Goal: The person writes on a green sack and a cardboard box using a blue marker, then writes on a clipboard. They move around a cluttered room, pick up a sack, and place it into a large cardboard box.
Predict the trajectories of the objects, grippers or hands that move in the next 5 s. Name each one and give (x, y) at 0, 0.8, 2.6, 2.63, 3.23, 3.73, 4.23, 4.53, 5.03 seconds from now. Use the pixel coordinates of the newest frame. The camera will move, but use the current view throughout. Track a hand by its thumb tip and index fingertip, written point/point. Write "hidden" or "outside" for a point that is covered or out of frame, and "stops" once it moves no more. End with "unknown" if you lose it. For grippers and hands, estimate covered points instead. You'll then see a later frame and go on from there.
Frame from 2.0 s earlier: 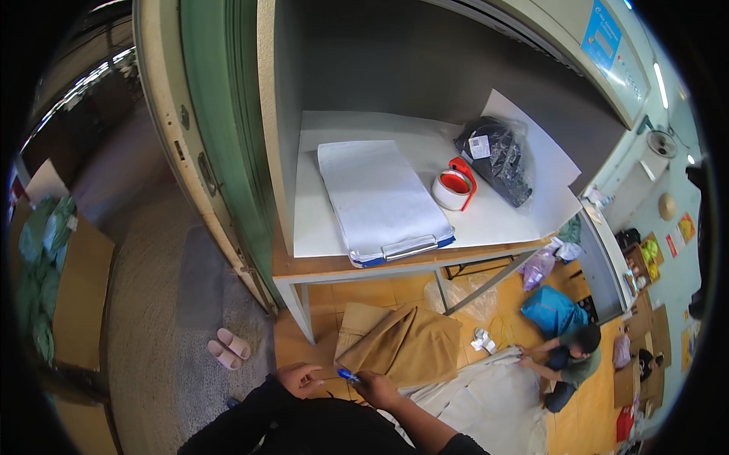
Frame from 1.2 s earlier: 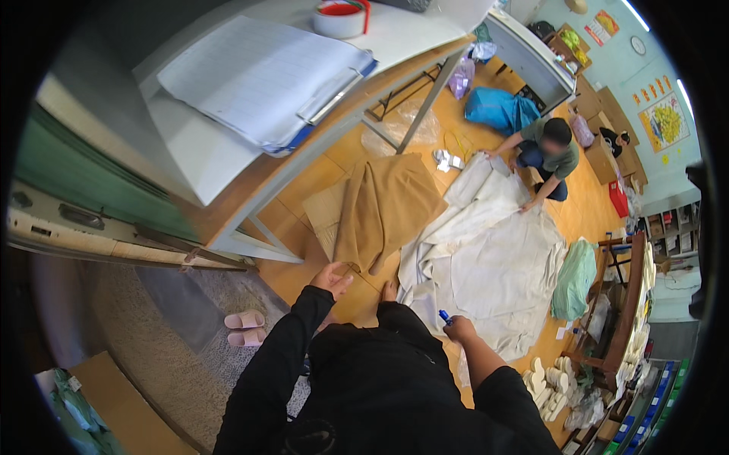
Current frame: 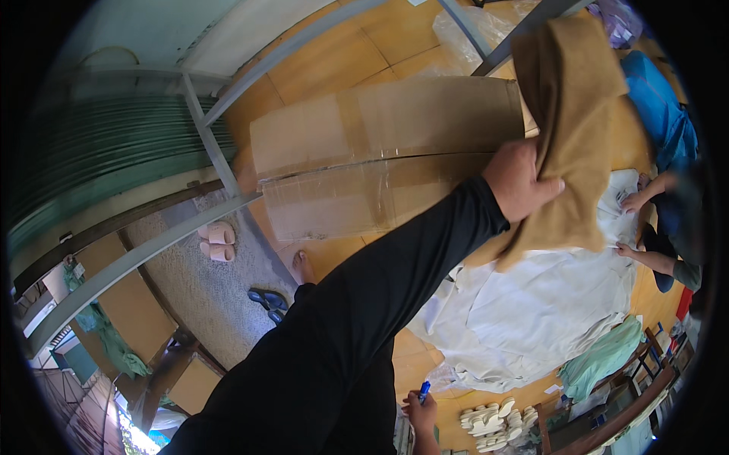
blue marker: (424, 392) (425, 342) (326, 142) (326, 143) (286, 120) (297, 95) (317, 103) (320, 98) (337, 98)
tan leather sheet: (564, 142) (456, 127) stops
left hand: (554, 185)/(553, 155) (315, 219)/(311, 198) (292, 150)/(294, 146) stops
right hand: (411, 396)/(410, 395) (405, 338)/(405, 337) (312, 147)/(318, 129) (314, 147)/(319, 130) (283, 133)/(284, 129) (292, 103)/(301, 107) (302, 113)/(312, 108) (303, 108)/(313, 106) (319, 104)/(334, 104)

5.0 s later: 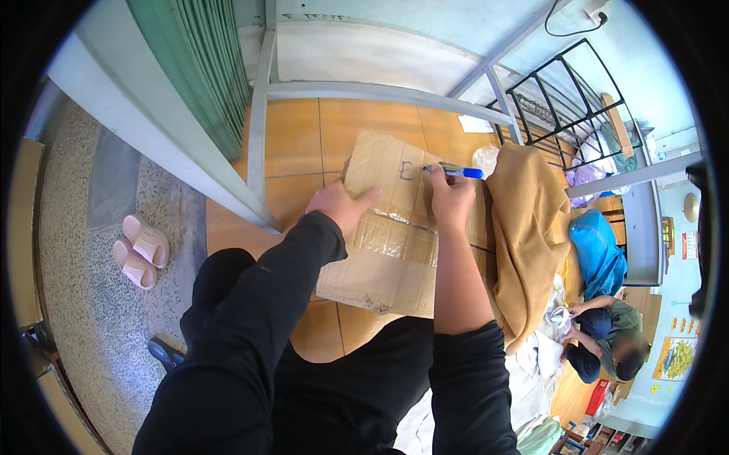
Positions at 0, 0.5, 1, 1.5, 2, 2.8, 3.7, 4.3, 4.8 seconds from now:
blue marker: (453, 172) (462, 175) (465, 174) (467, 178) (477, 181) (485, 189) (469, 261) (459, 239) (448, 236)
left hand: (374, 192)/(353, 191) (376, 192)/(354, 191) (374, 191)/(353, 192) (377, 193)/(352, 194) (377, 193)/(350, 194) (378, 193)/(354, 192) (368, 214)/(344, 175) unknown
right hand: (435, 167)/(438, 176) (443, 173)/(446, 182) (448, 170)/(448, 176) (446, 173)/(450, 182) (457, 178)/(459, 187) (467, 184)/(467, 194) (477, 256)/(460, 256) (464, 245)/(452, 236) (456, 239)/(442, 238)

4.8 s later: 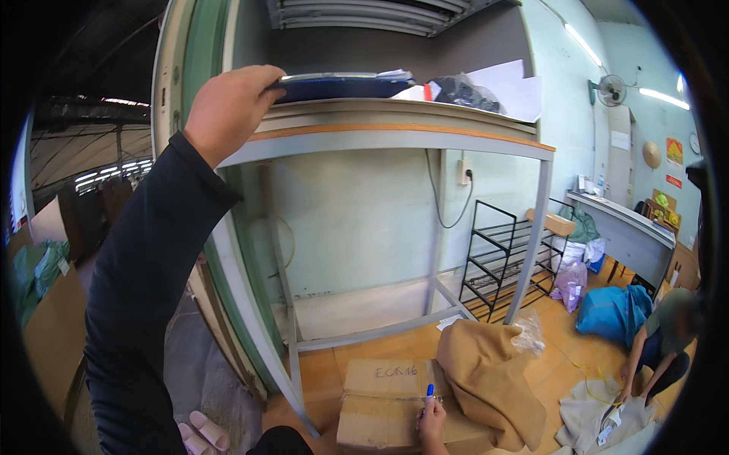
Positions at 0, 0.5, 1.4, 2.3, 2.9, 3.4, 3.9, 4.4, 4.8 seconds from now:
blue marker: (427, 400) (446, 372) (422, 420) (446, 413) (448, 378) (463, 361) (450, 370) (441, 359) (446, 369)
blue clipboard with papers: (339, 85) (290, 144) (338, 423) (373, 451) (379, 453) (375, 449) (376, 444) (375, 446) (374, 450)
tan leather sheet: (490, 378) (490, 378) (490, 378) (490, 378) (490, 378) (491, 366) (465, 374) stops
left hand: (280, 88)/(282, 74) (270, 180)/(255, 169) (276, 378)/(290, 377) (338, 404)/(344, 407) (344, 407)/(342, 411) (338, 401)/(342, 407) (341, 402)/(338, 403) (334, 409)/(335, 417) (330, 414)/(332, 422)
right hand: (432, 400)/(424, 404) (445, 357)/(439, 365) (398, 437)/(394, 428) (448, 410)/(446, 398) (441, 379)/(438, 381) (457, 365)/(457, 370) (443, 371)/(440, 369) (436, 364)/(433, 361) (455, 361)/(439, 363)

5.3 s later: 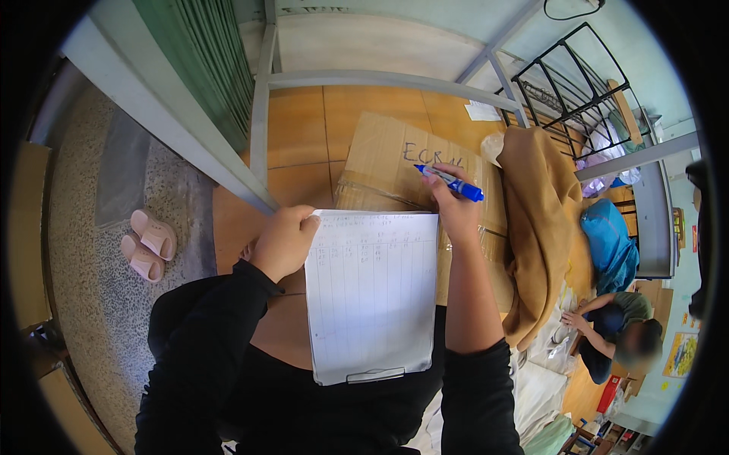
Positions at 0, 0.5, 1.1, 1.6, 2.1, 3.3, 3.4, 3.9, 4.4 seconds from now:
blue marker: (450, 182) (440, 180) (453, 180) (453, 179) (457, 186) (473, 190) (471, 189) (472, 191) (480, 193)
right hand: (431, 177)/(434, 169) (420, 177)/(423, 175) (431, 175)/(434, 173) (436, 173)/(438, 172) (439, 180)/(442, 179) (456, 181)/(457, 180) (456, 181)/(457, 180) (456, 184)/(457, 184) (467, 184)/(467, 184)

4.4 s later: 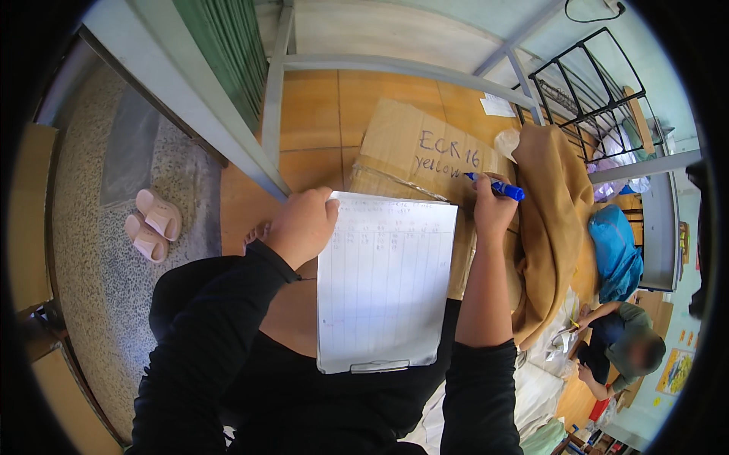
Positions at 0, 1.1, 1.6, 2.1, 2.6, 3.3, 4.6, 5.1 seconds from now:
blue marker: (494, 187) (504, 193) (508, 193) (514, 201) (518, 201) (532, 206) (544, 213) (527, 209)
right hand: (482, 177)/(482, 177) (490, 182)/(490, 184) (497, 186)/(496, 187) (503, 191)/(501, 192) (506, 193)/(504, 195) (522, 194)/(520, 194) (533, 201)/(531, 202) (517, 200)/(518, 200)

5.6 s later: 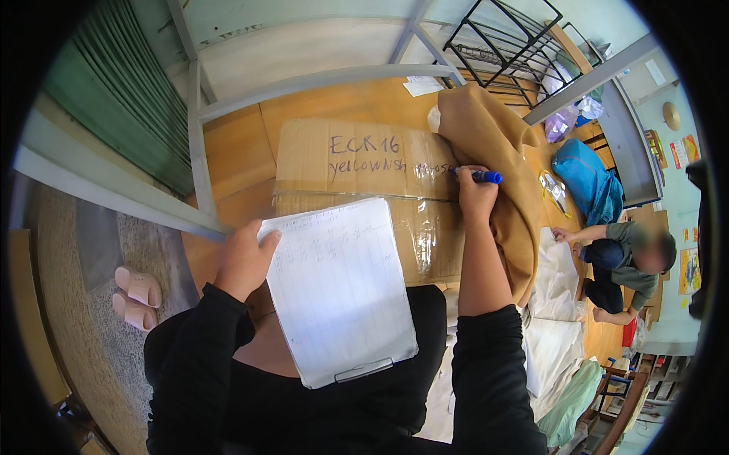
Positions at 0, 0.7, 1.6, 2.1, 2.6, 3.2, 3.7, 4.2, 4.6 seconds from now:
blue marker: (476, 175) (480, 175) (465, 210) (458, 212) (473, 187) (479, 203) stops
right hand: (462, 168)/(464, 170) (466, 166)/(467, 169) (453, 196)/(454, 195) (446, 200)/(448, 198) (462, 174)/(463, 173) (469, 188)/(470, 186) stops

